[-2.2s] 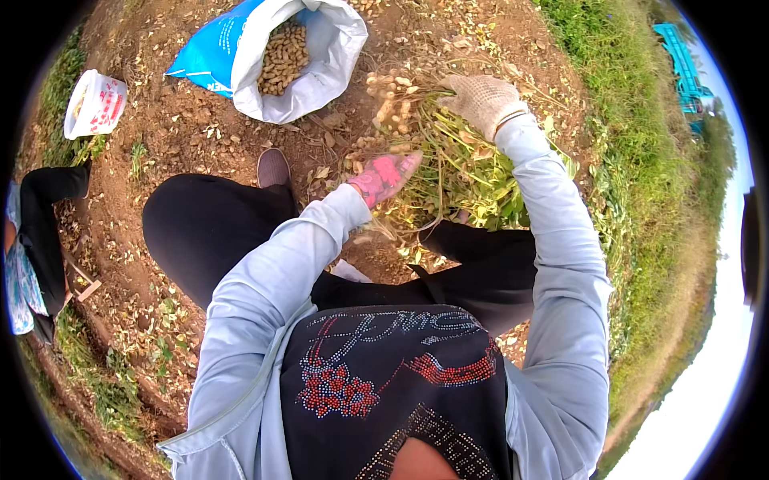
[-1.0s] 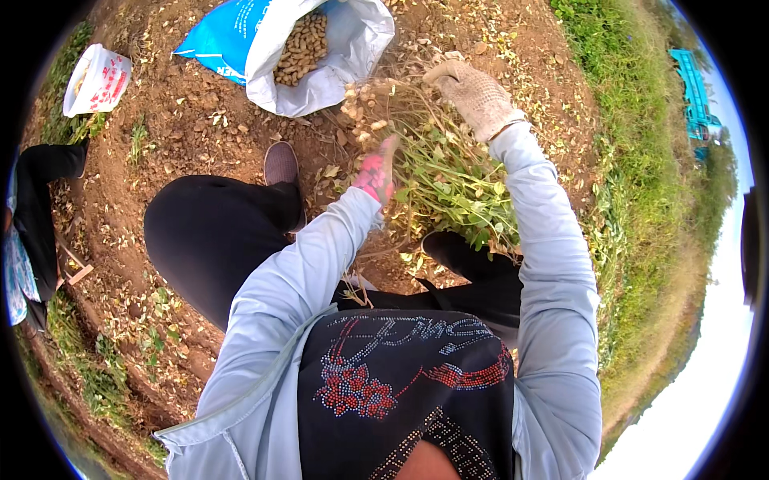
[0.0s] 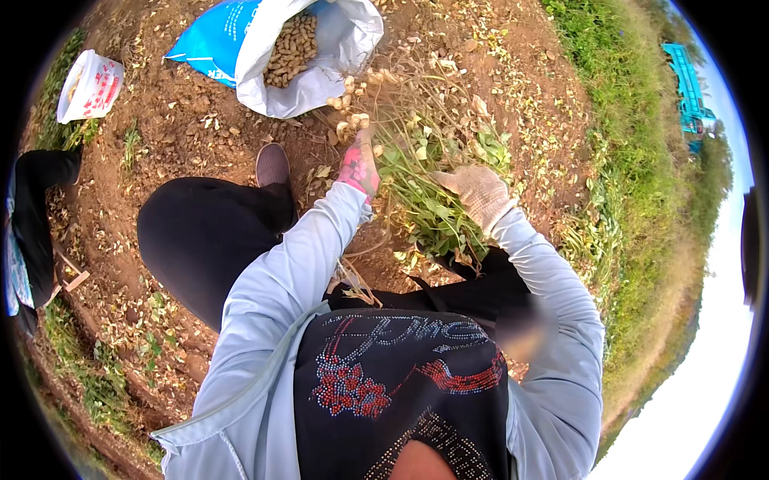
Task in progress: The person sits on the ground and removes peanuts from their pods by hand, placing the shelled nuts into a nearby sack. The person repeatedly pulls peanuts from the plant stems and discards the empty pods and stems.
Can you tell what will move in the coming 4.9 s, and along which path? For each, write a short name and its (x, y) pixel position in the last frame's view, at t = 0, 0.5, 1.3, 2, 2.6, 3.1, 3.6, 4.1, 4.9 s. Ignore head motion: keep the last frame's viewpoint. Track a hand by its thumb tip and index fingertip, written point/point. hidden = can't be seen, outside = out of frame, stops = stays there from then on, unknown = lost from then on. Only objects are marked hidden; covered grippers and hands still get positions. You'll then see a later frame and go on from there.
uprooted peanut plant bunch: (415, 166) (413, 165) (420, 153) (400, 166) (392, 176) (375, 183) (381, 186) (370, 185) (381, 176)
left hand: (368, 123)/(374, 127) (370, 126)/(387, 124) (381, 131)/(404, 132) (362, 138)/(373, 132) (380, 139)/(372, 142) (367, 145)/(368, 137) (372, 146)/(372, 139) (356, 137)/(358, 131) (367, 131)/(378, 130)
right hand: (462, 185)/(436, 172) (464, 190)/(449, 158) (454, 71)/(423, 37) (426, 125)/(433, 104) (409, 143)/(412, 135) (365, 167)/(371, 154) (424, 163)/(422, 143) (387, 184)/(386, 156) (400, 171)/(404, 165)

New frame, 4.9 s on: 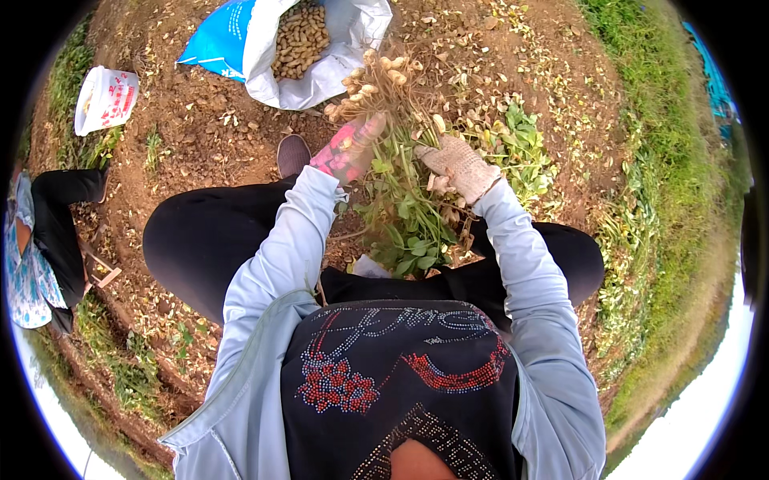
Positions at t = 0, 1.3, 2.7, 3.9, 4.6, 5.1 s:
uprooted peanut plant bunch: (400, 162) (378, 172) (369, 170) (371, 170) stops
left hand: (378, 116)/(394, 114) (381, 115)/(381, 133) (360, 122)/(367, 114) (363, 125)/(375, 109) (372, 124)/(373, 121) (380, 129)/(386, 122)
right hand: (420, 156)/(424, 150) (387, 146)/(407, 145) (422, 123)/(408, 147) (407, 166)/(401, 159) (417, 150)/(414, 150) (465, 119)/(462, 106)

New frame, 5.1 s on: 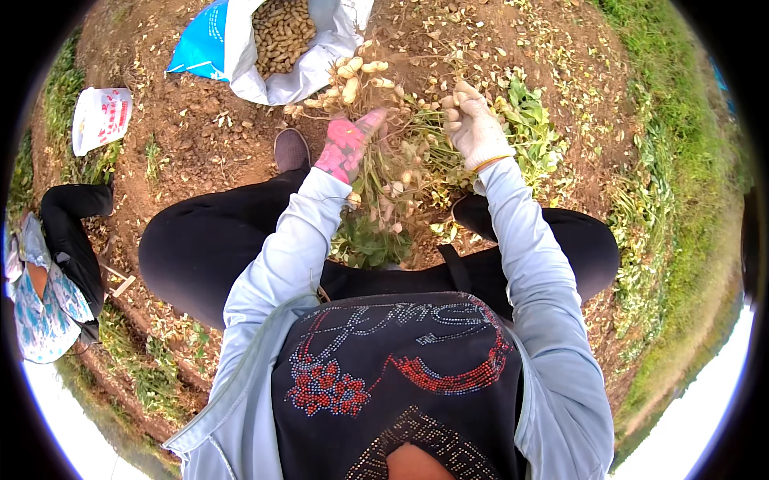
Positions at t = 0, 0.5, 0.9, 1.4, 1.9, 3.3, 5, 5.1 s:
uprooted peanut plant bunch: (373, 162) (365, 161) (356, 171) (352, 170) (360, 173) (373, 166) (359, 163) (358, 164)
left hand: (372, 116)/(378, 108) (354, 112)/(364, 108) (326, 122)/(324, 126) (305, 118)/(320, 127) (332, 109)/(344, 118) (350, 105)/(360, 109) (335, 118)/(341, 113) (334, 119)/(339, 113)
right hand: (461, 98)/(457, 85) (393, 140)/(390, 133) (407, 142)/(407, 154) (350, 39)/(364, 27) (376, 167)/(370, 147) (446, 130)/(449, 132) (364, 23)/(366, 38) (362, 16)/(366, 33)

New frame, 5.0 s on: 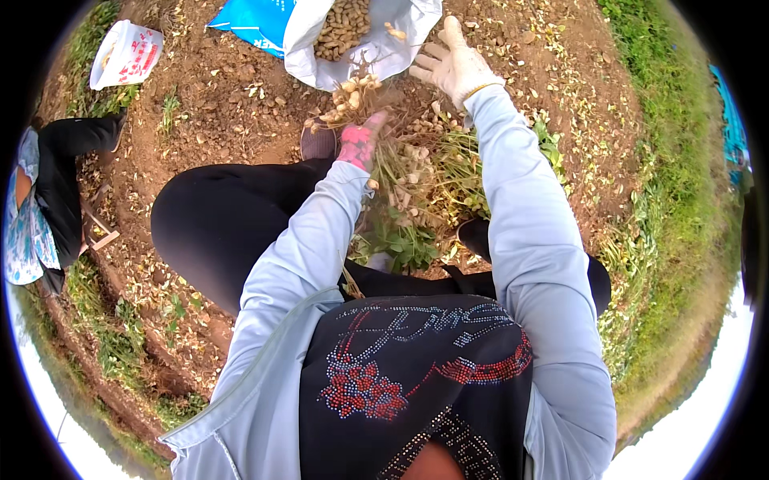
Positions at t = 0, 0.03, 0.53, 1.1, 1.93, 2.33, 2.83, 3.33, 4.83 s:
uprooted peanut plant bunch: (387, 168) (387, 169) (410, 170) (411, 172) (415, 172) (426, 184) (411, 180) (416, 190) (415, 189)
left hand: (376, 119)/(380, 116) (375, 120)/(379, 116) (428, 129)/(427, 130) (420, 131)/(420, 127) (422, 124)/(426, 120) (415, 121)/(424, 124) (401, 114)/(411, 118) (414, 126)/(421, 125) (396, 137)/(405, 139)
right hand: (442, 41)/(430, 54) (443, 35)/(432, 49) (402, 181)/(424, 160) (405, 183)/(428, 176) (399, 204)/(419, 193) (488, 135)/(475, 129) (437, 144)/(430, 149) (442, 150)/(433, 144) (466, 69)/(434, 77)

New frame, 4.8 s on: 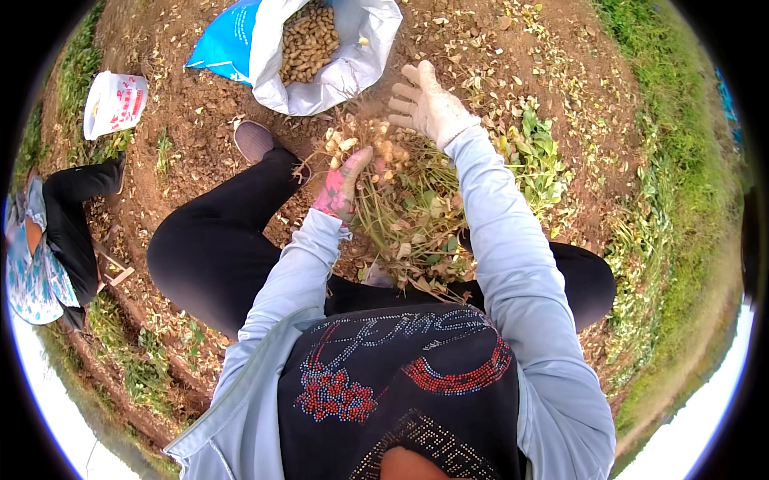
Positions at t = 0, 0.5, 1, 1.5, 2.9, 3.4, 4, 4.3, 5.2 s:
uprooted peanut plant bunch: (394, 202) (405, 204) (414, 214) (410, 214) (409, 203) (413, 207) stops
left hand: (365, 152)/(378, 151) (415, 181)/(421, 158) (423, 197)/(431, 170) (431, 192)/(441, 160) (393, 153)/(406, 144) (402, 157)/(413, 146) (405, 155)/(411, 144) (411, 154)/(410, 138) (402, 158)/(404, 145)
right hand: (426, 67)/(401, 81) (406, 101)/(379, 128) (395, 152)/(376, 140) (386, 165)/(392, 158) (434, 103)/(409, 130) (421, 135)/(414, 124) (414, 138)/(417, 137) (412, 133)/(416, 135) (415, 136)/(409, 136)

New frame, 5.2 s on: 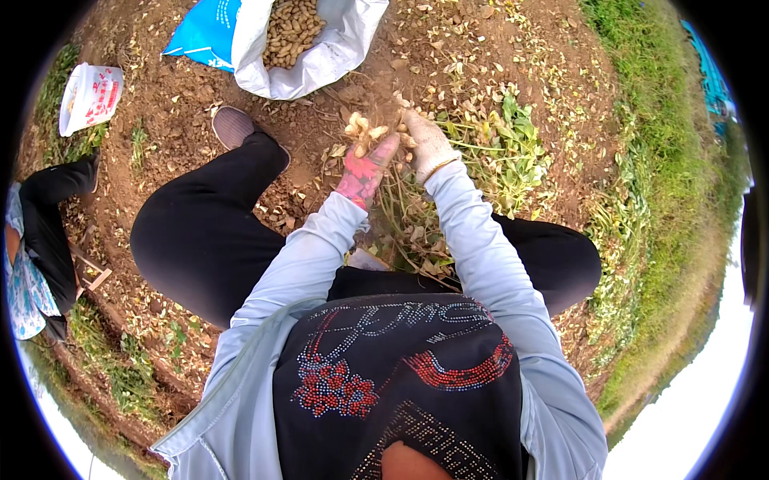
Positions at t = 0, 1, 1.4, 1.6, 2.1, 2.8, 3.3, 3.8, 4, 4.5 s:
left hand: (389, 140)/(390, 128) (363, 126)/(379, 122) (368, 124)/(384, 123) (368, 121)/(384, 123) (373, 127)/(392, 126) (373, 130)/(390, 133) (361, 131)/(386, 132) (369, 128)/(389, 128) (376, 129)/(391, 130) (376, 129)/(392, 125)
right hand: (402, 118)/(395, 119) (445, 36)/(397, 43) (480, 87)/(409, 86) (430, 106)/(410, 109) (441, 104)/(422, 108) (403, 116)/(399, 111) (397, 14)/(380, 24) (401, 136)/(397, 130) (401, 139)/(404, 136) (418, 90)/(413, 88)

